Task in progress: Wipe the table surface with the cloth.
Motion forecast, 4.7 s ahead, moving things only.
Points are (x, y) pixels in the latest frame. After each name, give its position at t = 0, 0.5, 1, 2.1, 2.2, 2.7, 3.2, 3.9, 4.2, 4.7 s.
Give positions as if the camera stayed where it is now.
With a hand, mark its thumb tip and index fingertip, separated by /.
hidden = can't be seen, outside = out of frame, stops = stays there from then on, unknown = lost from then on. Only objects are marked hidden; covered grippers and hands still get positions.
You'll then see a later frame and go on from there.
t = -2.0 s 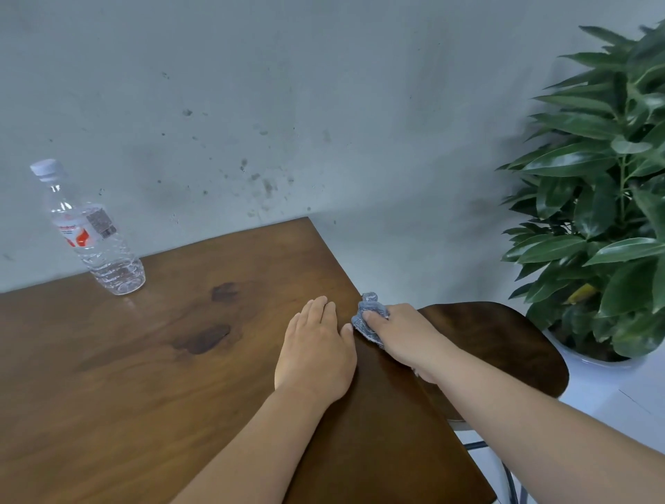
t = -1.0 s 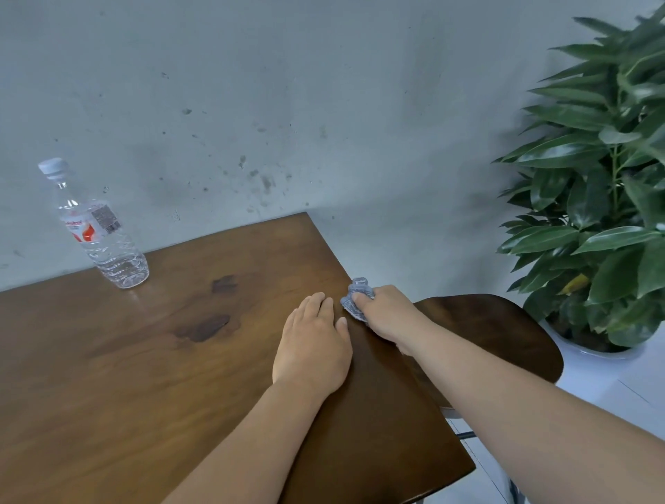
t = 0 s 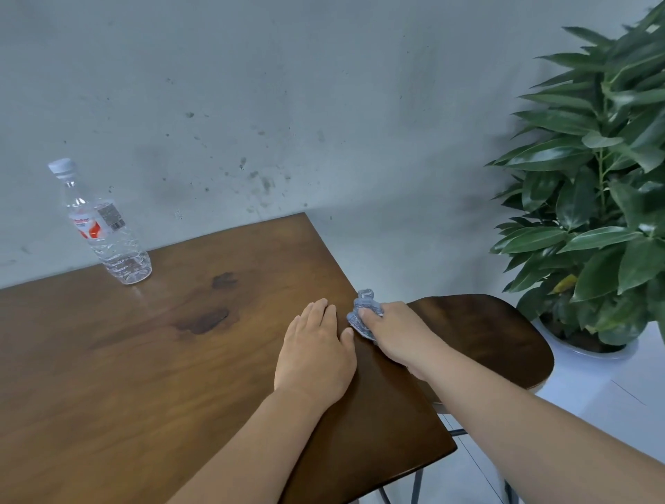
blue-gray cloth: (364, 311) (360, 305) (373, 322) (371, 320) (380, 333) (378, 334) (406, 376) (429, 408) (418, 395) (435, 436)
left hand: (349, 320)/(330, 293) (346, 319)/(331, 294) (351, 326)/(335, 298) (361, 337)/(349, 305) (364, 342)/(350, 307) (366, 353)/(348, 319) (373, 373)/(352, 328) (357, 401)/(362, 340) (363, 403)/(370, 342) (357, 419)/(377, 359)
right hand: (365, 304)/(366, 329) (361, 298)/(361, 317) (370, 315)/(372, 341) (368, 314)/(368, 333) (375, 324)/(371, 343) (379, 327)/(384, 340) (404, 367)/(404, 382) (410, 391)/(413, 412) (403, 376)/(412, 414) (436, 443)/(459, 427)

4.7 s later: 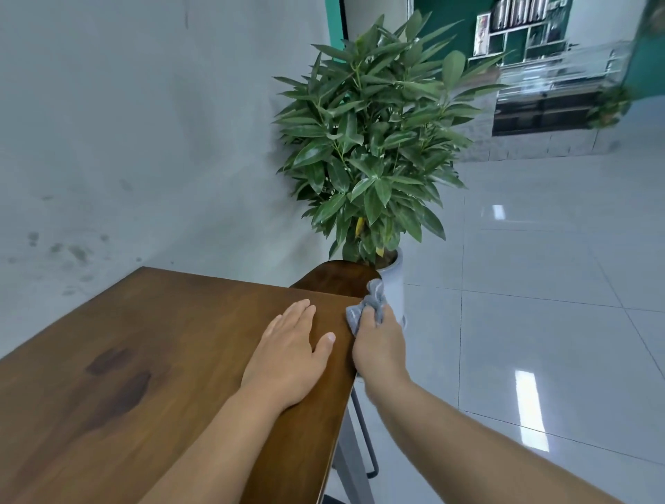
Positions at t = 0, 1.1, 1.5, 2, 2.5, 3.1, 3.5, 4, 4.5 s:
blue-gray cloth: (368, 307) (355, 342) (367, 317) (356, 340) (350, 361) (355, 341) (352, 354) (346, 372) (354, 345)
left hand: (329, 326)/(313, 294) (329, 352)/(327, 314) (326, 349)/(325, 316) (315, 359)/(315, 324) (309, 374)/(309, 335) (308, 379)/(308, 339) (302, 394)/(305, 349) (300, 414)/(300, 361) (298, 413)/(299, 362)
right hand: (372, 303)/(373, 297) (360, 335)/(355, 334) (367, 313)/(360, 320) (359, 336)/(350, 345) (351, 359)/(344, 361) (354, 338)/(358, 349) (351, 350)/(352, 361) (344, 370)/(339, 379) (353, 343)/(354, 354)

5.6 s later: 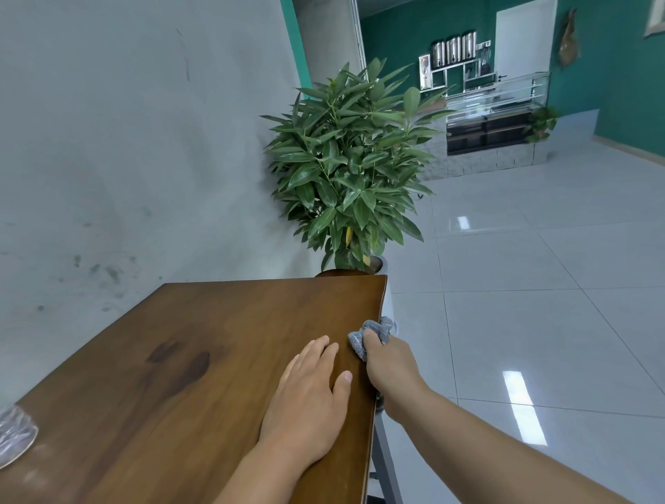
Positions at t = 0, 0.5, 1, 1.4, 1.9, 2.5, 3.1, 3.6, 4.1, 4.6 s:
blue-gray cloth: (371, 331) (371, 334) (371, 322) (369, 347) (370, 334) (370, 330) (365, 366) (368, 371) (367, 351) (363, 400)
left hand: (346, 360)/(335, 326) (344, 371)/(332, 334) (344, 371)/(333, 335) (346, 382)/(332, 342) (345, 390)/(332, 351) (348, 403)/(334, 362) (342, 422)/(328, 373) (334, 449)/(323, 394) (335, 448)/(323, 392) (328, 483)/(315, 416)
right hand: (373, 325)/(366, 340) (373, 329)/(363, 343) (369, 317)/(367, 333) (369, 340)/(364, 349) (369, 328)/(365, 341) (371, 326)/(371, 336) (365, 361)/(360, 370) (365, 368)/(361, 380) (366, 350)/(366, 364) (361, 395)/(355, 399)

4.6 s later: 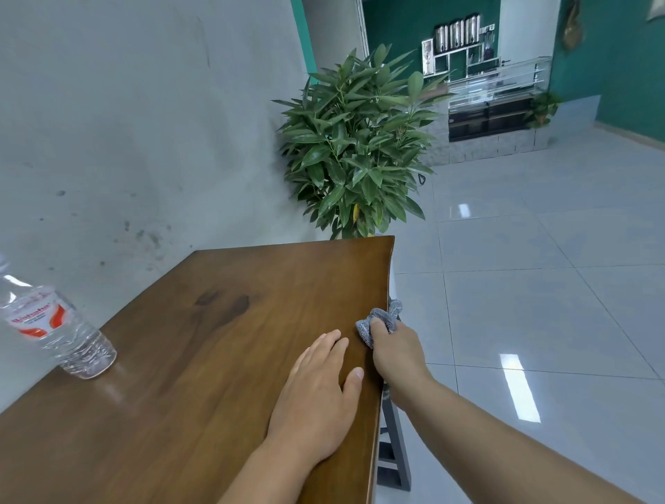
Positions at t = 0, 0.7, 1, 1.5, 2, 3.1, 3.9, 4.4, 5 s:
blue-gray cloth: (378, 320) (377, 328) (379, 303) (376, 335) (378, 320) (372, 372) (369, 385) (374, 353) (373, 375)
left hand: (358, 359)/(345, 323) (356, 368)/(342, 330) (354, 365)/(343, 330) (353, 380)/(341, 339) (350, 387)/(337, 345) (350, 412)/(335, 366) (349, 438)/(334, 387) (345, 437)/(334, 384) (333, 463)/(330, 405)
right hand: (377, 315)/(371, 322) (377, 323)/(368, 337) (377, 300)/(378, 311) (376, 330)/(368, 341) (376, 317)/(372, 331) (372, 368)/(363, 373) (370, 380)/(368, 374) (372, 350)/(368, 358) (369, 371)/(363, 382)

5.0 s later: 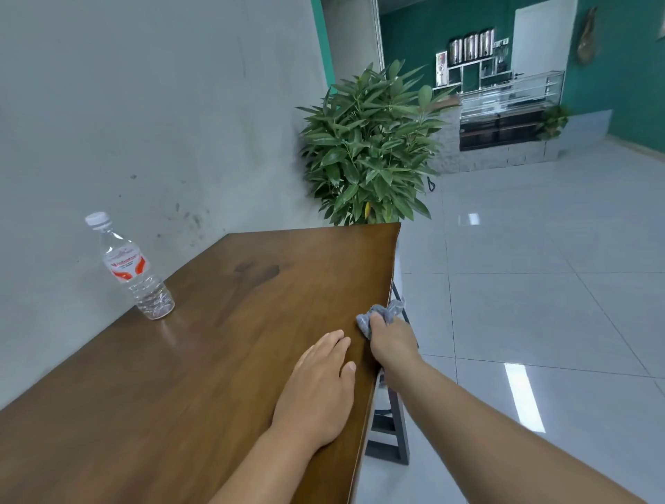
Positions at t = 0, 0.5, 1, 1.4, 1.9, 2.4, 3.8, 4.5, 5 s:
blue-gray cloth: (379, 315) (375, 340) (375, 330) (372, 353) (374, 344) (374, 333) (363, 387) (359, 404) (367, 376)
left hand: (351, 353)/(349, 323) (350, 370)/(346, 335) (346, 379)/(342, 343) (345, 386)/(341, 347) (341, 400)/(336, 356) (340, 397)/(336, 355) (332, 439)/(328, 390) (329, 460)/(323, 404) (323, 471)/(318, 413)
right hand: (377, 310)/(372, 322) (373, 337)/(364, 344) (373, 327)/(371, 337) (370, 351)/(365, 356) (372, 342)/(368, 351) (373, 330)/(370, 340) (361, 385)/(365, 375) (358, 405)/(363, 393) (363, 373)/(367, 378)

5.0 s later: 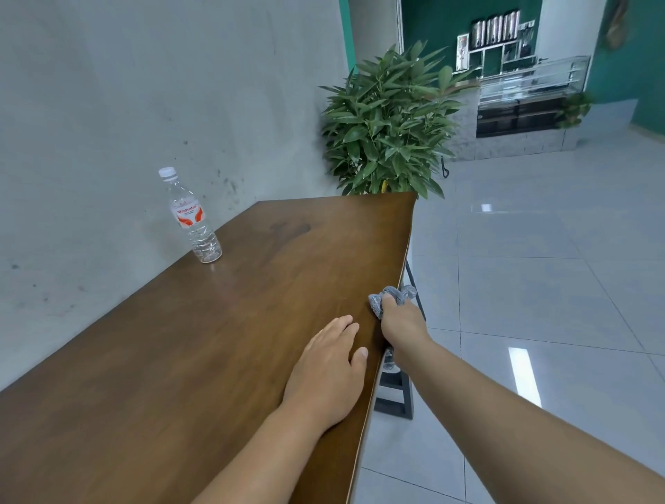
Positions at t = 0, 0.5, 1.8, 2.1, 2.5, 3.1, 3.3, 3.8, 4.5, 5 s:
blue-gray cloth: (391, 296) (386, 312) (377, 346) (375, 342) (376, 345) (377, 338) (371, 358) (374, 350) (371, 362) (362, 394)
left hand: (363, 340)/(357, 309) (358, 350)/(354, 317) (342, 387)/(341, 346) (338, 384)/(341, 346) (335, 403)/(334, 359) (333, 397)/(335, 357) (330, 416)/(330, 369) (323, 420)/(326, 376) (318, 440)/(319, 389) (311, 476)/(313, 414)
right hand: (388, 290)/(389, 300) (383, 308)/(383, 318) (374, 341)/(369, 349) (373, 337)/(370, 346) (372, 341)/(375, 349) (374, 332)/(373, 342) (370, 356)/(370, 360) (369, 347)/(375, 349) (368, 358)/(371, 364) (359, 390)/(356, 398)

